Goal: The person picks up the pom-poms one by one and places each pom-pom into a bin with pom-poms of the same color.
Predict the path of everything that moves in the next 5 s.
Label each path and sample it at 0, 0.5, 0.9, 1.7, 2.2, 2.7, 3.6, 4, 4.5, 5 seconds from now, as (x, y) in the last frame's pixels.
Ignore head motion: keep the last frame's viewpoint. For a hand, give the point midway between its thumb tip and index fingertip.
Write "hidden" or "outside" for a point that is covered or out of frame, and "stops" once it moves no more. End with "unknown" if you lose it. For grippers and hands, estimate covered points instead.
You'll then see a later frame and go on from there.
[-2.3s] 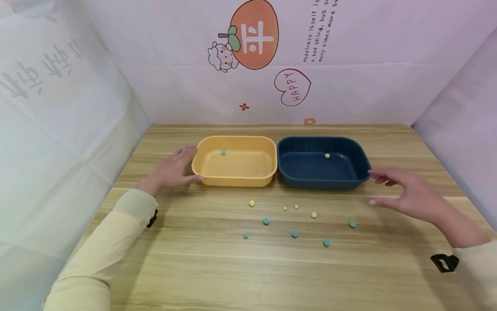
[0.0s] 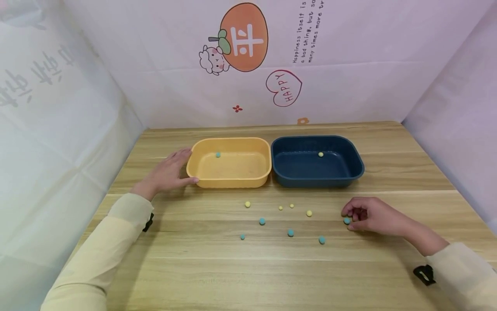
teal pom-pom: (346, 220) (347, 221) (348, 220) (346, 209) (337, 197) (318, 185) (271, 159) (255, 154) (242, 146) (239, 145)
right hand: (350, 222) (352, 224) (352, 223) (351, 211) (342, 199) (325, 187) (277, 161) (262, 155) (250, 148) (247, 146)

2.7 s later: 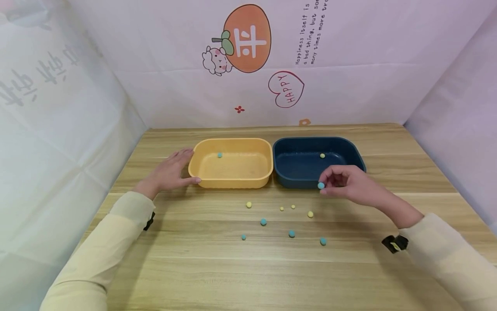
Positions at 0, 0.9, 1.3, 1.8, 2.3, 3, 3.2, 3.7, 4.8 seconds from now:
teal pom-pom: (321, 186) (274, 160) (258, 154) (245, 147) (242, 145) (257, 169) stops
right hand: (326, 188) (279, 162) (264, 156) (252, 149) (249, 146) (250, 145) (251, 144) (257, 144) (295, 171)

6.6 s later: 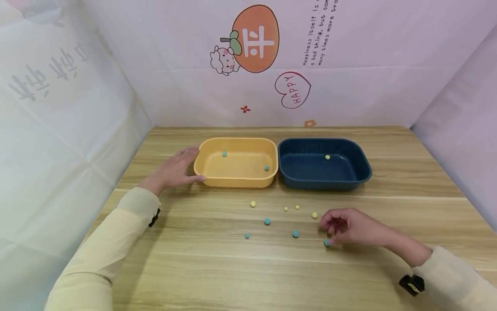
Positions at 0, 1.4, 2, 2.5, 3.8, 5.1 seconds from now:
teal pom-pom: (327, 243) (327, 242) (327, 241) (328, 234) (305, 195) (257, 153)
right hand: (329, 235) (331, 245) (332, 244) (332, 238) (308, 198) (261, 155)

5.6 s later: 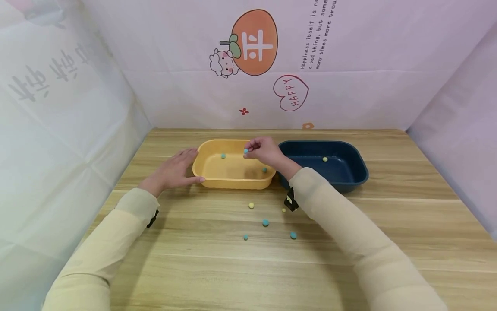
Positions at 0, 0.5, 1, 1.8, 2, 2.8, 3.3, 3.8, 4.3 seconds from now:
right hand: (250, 153) (249, 152) (250, 149) (250, 151) (255, 155) (279, 185) (293, 205) (294, 223) (296, 233)

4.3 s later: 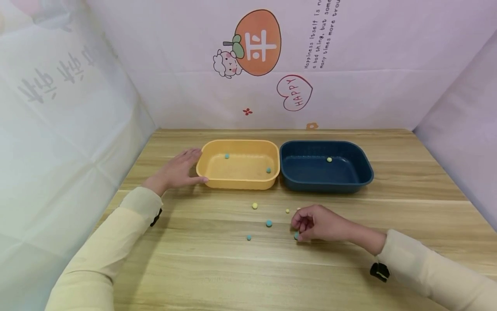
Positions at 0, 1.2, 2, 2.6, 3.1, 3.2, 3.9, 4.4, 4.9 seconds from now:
teal pom-pom: (297, 236) (299, 236) (297, 231) (284, 207) (272, 182) (269, 177) (252, 152) (244, 149) (245, 150)
right hand: (300, 234) (303, 239) (301, 234) (289, 210) (276, 185) (272, 179) (255, 154) (248, 150) (248, 152)

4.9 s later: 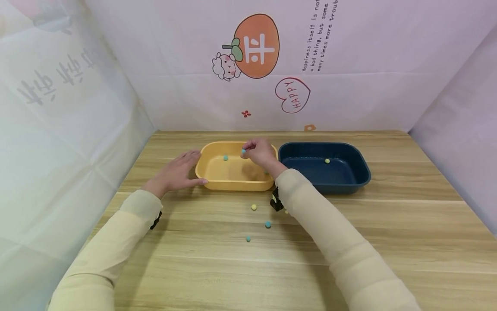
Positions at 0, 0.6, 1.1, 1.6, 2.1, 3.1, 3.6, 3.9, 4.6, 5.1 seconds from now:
teal pom-pom: (243, 151) (246, 156) (249, 161) stops
right hand: (247, 153) (248, 152) (248, 151) (251, 148) (252, 152) (264, 178) (268, 189) (271, 196) (273, 214) (271, 220)

